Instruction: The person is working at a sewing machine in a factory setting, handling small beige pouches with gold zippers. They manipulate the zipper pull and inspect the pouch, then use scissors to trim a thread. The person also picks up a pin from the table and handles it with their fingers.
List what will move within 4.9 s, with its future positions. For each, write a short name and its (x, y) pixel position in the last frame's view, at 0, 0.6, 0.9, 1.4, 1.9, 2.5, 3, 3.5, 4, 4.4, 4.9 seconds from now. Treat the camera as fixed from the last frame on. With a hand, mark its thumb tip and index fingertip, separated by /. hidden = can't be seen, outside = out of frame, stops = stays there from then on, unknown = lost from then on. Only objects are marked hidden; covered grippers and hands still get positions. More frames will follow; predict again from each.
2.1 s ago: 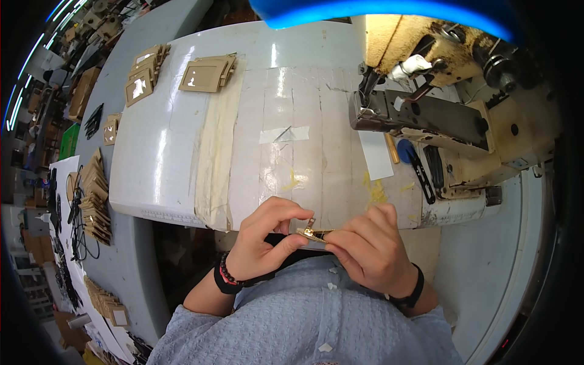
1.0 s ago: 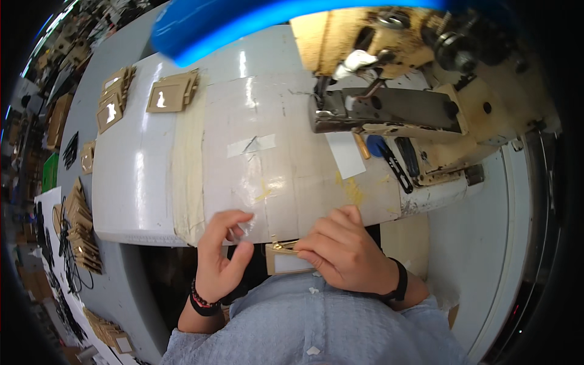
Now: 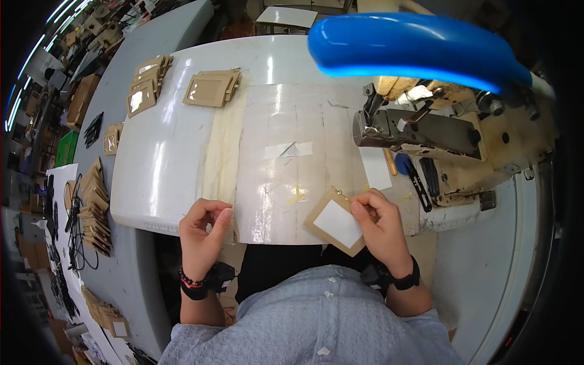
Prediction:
beige zippered pouch with white window: (338, 223) (336, 241) (333, 240) (332, 234) (320, 239) (262, 237) (263, 236) (253, 232) (234, 221) (226, 194) (224, 194)
left hand: (228, 211)/(229, 209) (299, 222)/(299, 220) (293, 230)/(288, 231) (291, 237)/(286, 216) (308, 231)/(312, 225) (253, 200)/(261, 201) (259, 202)/(261, 195) (244, 199)/(247, 192) (225, 190)/(222, 181) (210, 187)/(192, 166) (267, 247)/(265, 239)
right hand: (354, 205)/(353, 208) (354, 224)/(352, 223) (351, 223)/(350, 222) (350, 224)/(351, 221) (341, 237)/(342, 229) (412, 208)/(415, 208) (421, 215)/(424, 216) (312, 176)/(313, 173) (293, 154)/(293, 152) (293, 153)/(289, 154) (296, 145)/(294, 145)

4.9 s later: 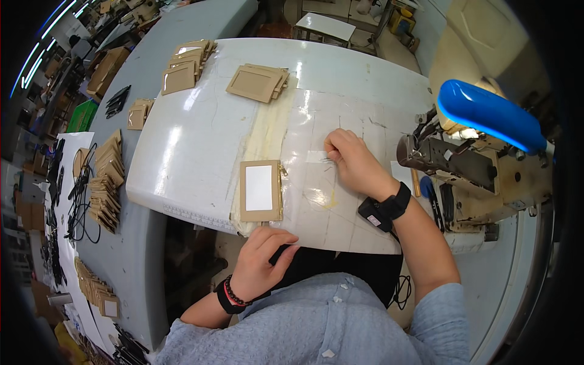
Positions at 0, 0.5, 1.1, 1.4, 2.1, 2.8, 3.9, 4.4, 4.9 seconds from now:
thin metal needle: hidden hidden hidden hidden (331, 159) (436, 243) (376, 258) (366, 254) (364, 252)
left hand: (294, 248)/(294, 240) (313, 243)/(315, 236) (319, 249)/(321, 241) (320, 249)/(322, 242) (327, 249)/(328, 242) (322, 264)/(326, 256) (280, 236)/(281, 231) (280, 229)/(283, 217) (275, 233)/(284, 219)
right hand: (334, 154)/(332, 154) (346, 160)/(346, 157) (341, 160)/(338, 157) (341, 160)/(337, 157) (343, 162)/(337, 157) (441, 242)/(438, 243) (383, 267)/(389, 268) (369, 256)/(375, 253) (367, 254)/(374, 251)

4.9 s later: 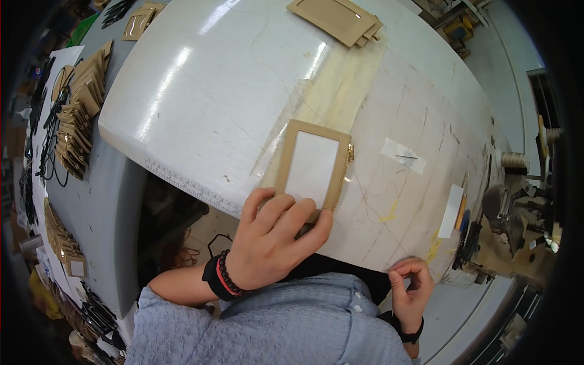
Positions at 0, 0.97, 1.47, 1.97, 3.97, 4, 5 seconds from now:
thin metal needle: (387, 268) (388, 270) (382, 273) (397, 288) (416, 282) (417, 280) hidden
left hand: (303, 229)/(325, 218) (305, 224)/(322, 213) (303, 226)/(319, 210) (379, 270)/(397, 260) (402, 298)/(418, 261) (402, 294)/(414, 265) (377, 257)/(380, 253)
right hand: (390, 271)/(398, 271) (391, 272)/(397, 271) (390, 274)/(392, 274) (398, 289)/(404, 285) (420, 285)/(422, 279) (422, 284)/(423, 278) (454, 252)/(460, 247)

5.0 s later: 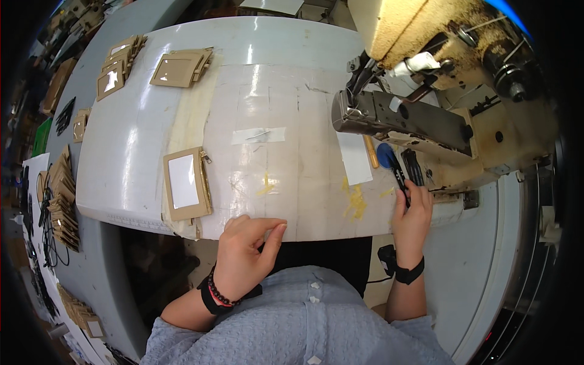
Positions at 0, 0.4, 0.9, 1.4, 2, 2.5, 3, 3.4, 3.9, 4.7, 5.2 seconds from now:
black thread snips: (399, 177) (414, 197) (374, 215) (313, 237) (312, 236) (404, 177) (398, 174) stops
thin metal needle: hidden hidden hidden hidden hidden hidden hidden (344, 145) (298, 214) (291, 219) (290, 219)
white paper card: (355, 158) (355, 158) (355, 158) (355, 158) (355, 158) (355, 158) (340, 142) (336, 142) (342, 157) stops
left hand: (281, 228)/(282, 224) (274, 227)/(273, 224) (275, 223)/(274, 220) (285, 228)/(285, 224) (291, 232)/(291, 230) (286, 232)/(288, 229) (288, 235)/(290, 234) (291, 235)/(290, 233) (278, 210)/(288, 201) (278, 220)/(284, 212) (276, 220)/(283, 213)
right hand: (403, 192)/(409, 183) (421, 210)/(419, 211) (371, 244)/(363, 249) (318, 219)/(316, 257) (316, 219)/(317, 255) (402, 184)/(413, 170) (342, 158)/(347, 149) (344, 151)/(344, 142) (306, 220)/(302, 211) (296, 226)/(293, 217) (296, 225)/(292, 217)

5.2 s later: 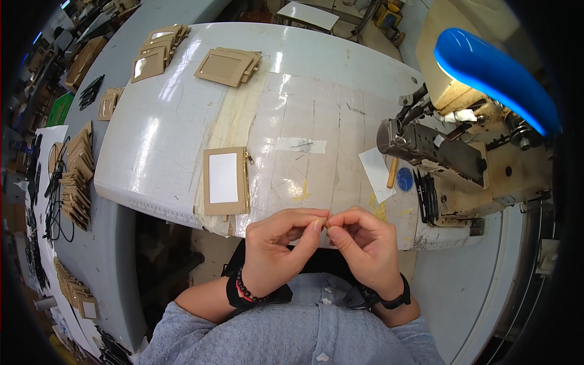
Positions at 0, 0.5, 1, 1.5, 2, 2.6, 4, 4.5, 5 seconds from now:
thin metal needle: (326, 225) (325, 226) (323, 227) (322, 225) (320, 223) (314, 218) (334, 212) (341, 222) (335, 226)
left hand: (314, 226)/(321, 219) (315, 227)/(322, 219) (314, 225)/(320, 219) (314, 226)/(321, 217) (314, 214)/(319, 213) (298, 204)/(307, 201) (315, 217)/(315, 188) (314, 236)/(318, 215) (324, 231)/(325, 222)
right hand: (331, 231)/(328, 224) (330, 233)/(327, 226) (329, 232)/(327, 226) (326, 232)/(327, 226) (321, 230)/(323, 223) (323, 227)/(324, 223) (335, 219)/(338, 215) (342, 227)/(349, 223) (339, 231)/(346, 226)

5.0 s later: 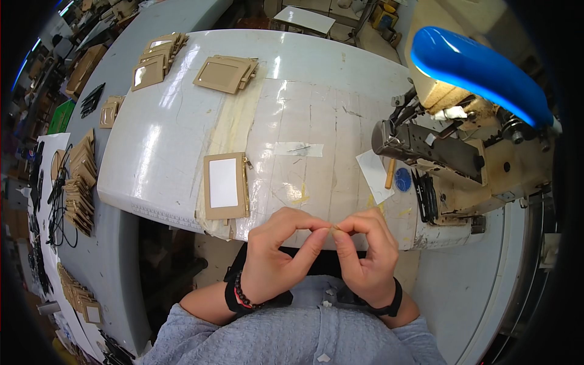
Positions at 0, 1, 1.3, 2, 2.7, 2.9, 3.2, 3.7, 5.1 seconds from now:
thin metal needle: (332, 227) (323, 224) (323, 223) (322, 225) (321, 226) (320, 227) (321, 227) (320, 227) hidden
right hand: (336, 232)/(343, 227) (327, 231)/(332, 223) (326, 232)/(331, 223) (324, 232)/(330, 224) (326, 233)/(329, 225) (324, 233)/(328, 225) (324, 234)/(328, 228) (324, 234)/(328, 228) (322, 235)/(322, 231)

